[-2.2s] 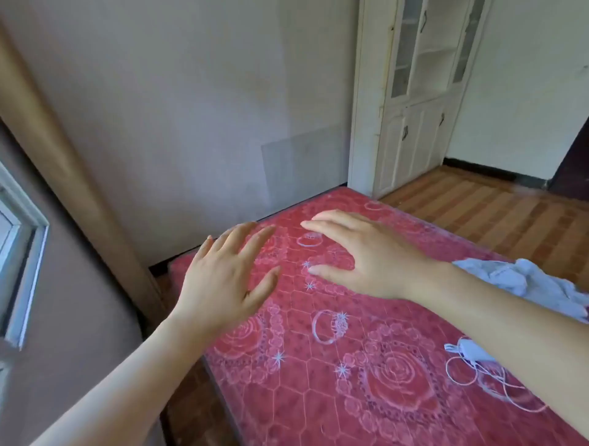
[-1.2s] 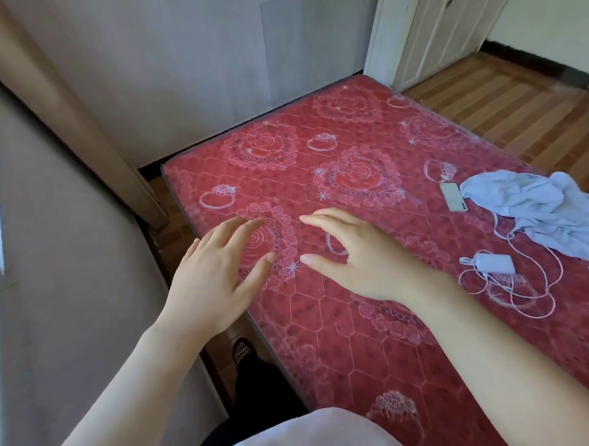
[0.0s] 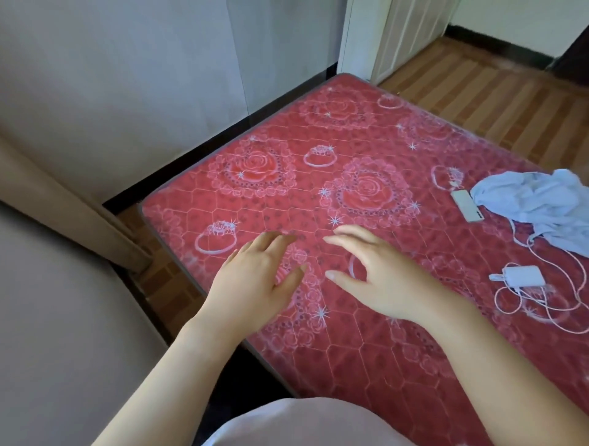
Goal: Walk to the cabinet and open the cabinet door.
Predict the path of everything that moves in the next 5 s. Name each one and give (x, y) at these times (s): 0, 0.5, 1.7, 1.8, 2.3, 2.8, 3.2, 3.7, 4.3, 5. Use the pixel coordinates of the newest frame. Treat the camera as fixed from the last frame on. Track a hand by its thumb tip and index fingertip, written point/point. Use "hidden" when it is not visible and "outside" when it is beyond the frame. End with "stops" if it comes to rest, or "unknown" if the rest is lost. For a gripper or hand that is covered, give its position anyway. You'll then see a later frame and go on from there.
left hand: (307, 263)/(301, 231) (193, 164)/(205, 151) (107, 85)/(122, 82) (103, 76)/(119, 74) (78, 57)/(95, 60) (44, 9)/(60, 11) (25, 7)/(41, 10) (77, 1)/(91, 3) outside outside
right hand: (325, 271)/(318, 234) (209, 160)/(220, 145) (104, 89)/(121, 82) (102, 81)/(118, 72) (84, 67)/(99, 60) (47, 22)/(63, 16) (37, 19)/(52, 13) (81, 9)/(97, 8) outside outside

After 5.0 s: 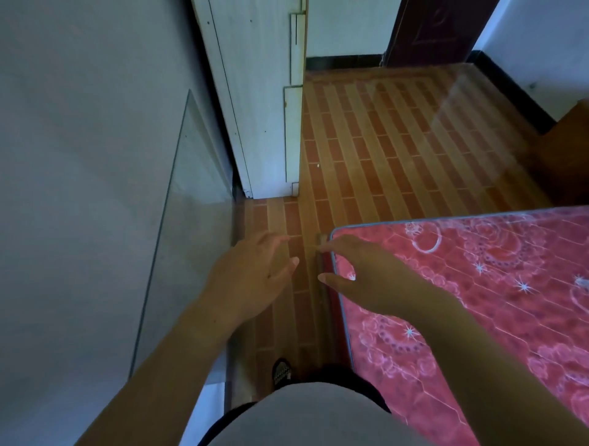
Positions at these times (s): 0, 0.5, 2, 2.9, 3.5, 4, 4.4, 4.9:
left hand: (301, 257)/(293, 233) (286, 125)/(283, 118) (399, 11)/(401, 14) outside outside outside outside outside
right hand: (318, 273)/(311, 245) (302, 129)/(296, 119) (404, 12)/(411, 10) outside outside outside outside outside

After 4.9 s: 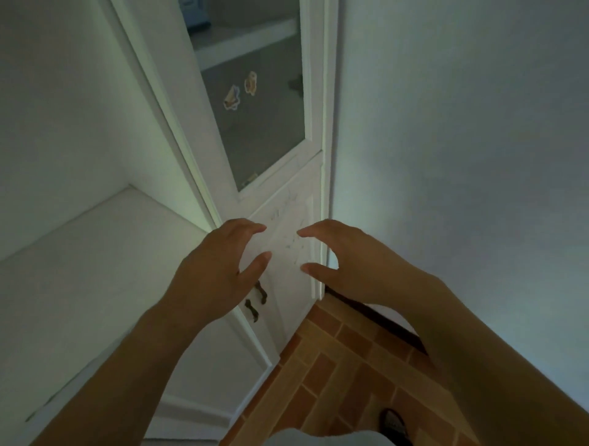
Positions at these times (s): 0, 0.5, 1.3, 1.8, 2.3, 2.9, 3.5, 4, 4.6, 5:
white glass-paneled cabinet door with stickers: (253, 78) (253, 78) (253, 78) (253, 78) (253, 78) outside outside outside outside outside
left hand: (276, 250)/(267, 225) (251, 131)/(229, 90) outside outside unknown
right hand: (297, 261)/(292, 222) (267, 127)/(251, 91) outside outside unknown

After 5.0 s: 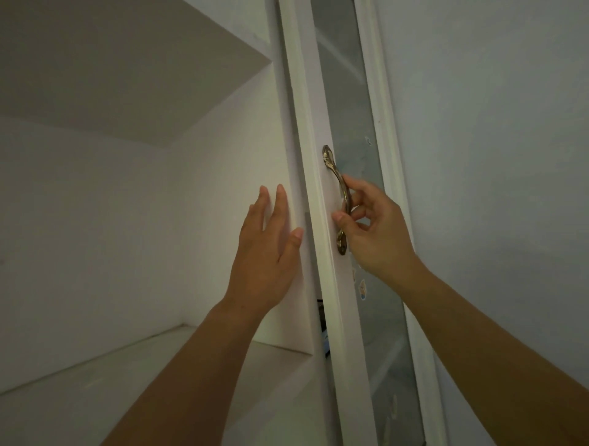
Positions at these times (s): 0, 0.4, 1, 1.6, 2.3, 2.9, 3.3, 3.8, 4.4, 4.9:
white glass-paneled cabinet door with stickers: (361, 200) (361, 200) (371, 198) (372, 198) (445, 182) (509, 177) (507, 175) (495, 184) (499, 185) (456, 148)
left hand: (302, 226)/(281, 183) (301, 225)/(281, 183) (304, 227)/(282, 183) (309, 217)/(289, 176) (510, 208)/(484, 167) outside outside outside outside (586, 247)/(562, 212)
right hand: (334, 210)/(338, 173) (338, 210)/(343, 170) (357, 205)/(364, 167) (369, 204)/(376, 162) (514, 185)/(509, 145) outside outside outside outside outside

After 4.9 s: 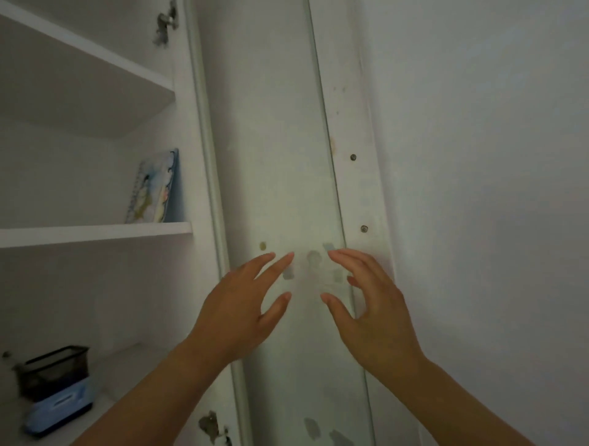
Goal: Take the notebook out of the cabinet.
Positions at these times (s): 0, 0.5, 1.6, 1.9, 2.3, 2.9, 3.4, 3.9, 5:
spiral notebook with illustrated cover: (154, 189) (154, 189) (157, 194) (160, 196) (144, 188) (151, 172) (175, 168) (197, 274) outside
left hand: (291, 296)/(292, 248) (134, 248)/(150, 210) (116, 172)/(114, 153) (118, 172)/(116, 152) (114, 167)/(113, 147) (104, 147)/(88, 116) (116, 164)/(109, 137) (138, 289)/(133, 257) unknown
right hand: (320, 288)/(327, 252) (170, 258)/(182, 222) (138, 186)/(154, 161) (145, 187)/(155, 156) (141, 185)/(141, 152) (157, 172)/(162, 135) (180, 172)/(188, 131) (202, 280)/(209, 235) outside

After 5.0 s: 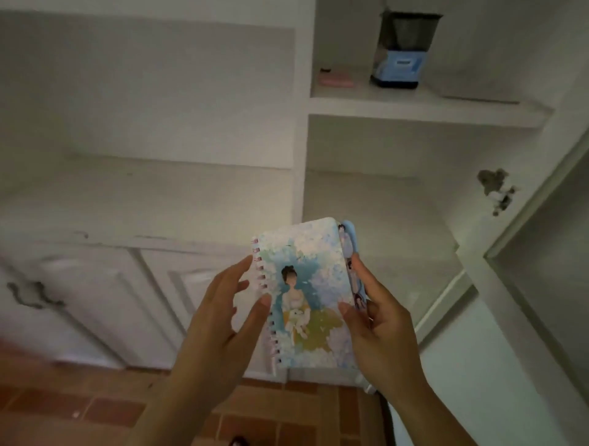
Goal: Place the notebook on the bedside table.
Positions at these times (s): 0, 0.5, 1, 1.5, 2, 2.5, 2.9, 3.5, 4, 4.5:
spiral notebook with illustrated cover: (309, 294) outside hidden hidden hidden hidden hidden hidden hidden hidden
left hand: (266, 299)/(256, 252) outside unknown
right hand: (340, 302)/(349, 255) outside unknown

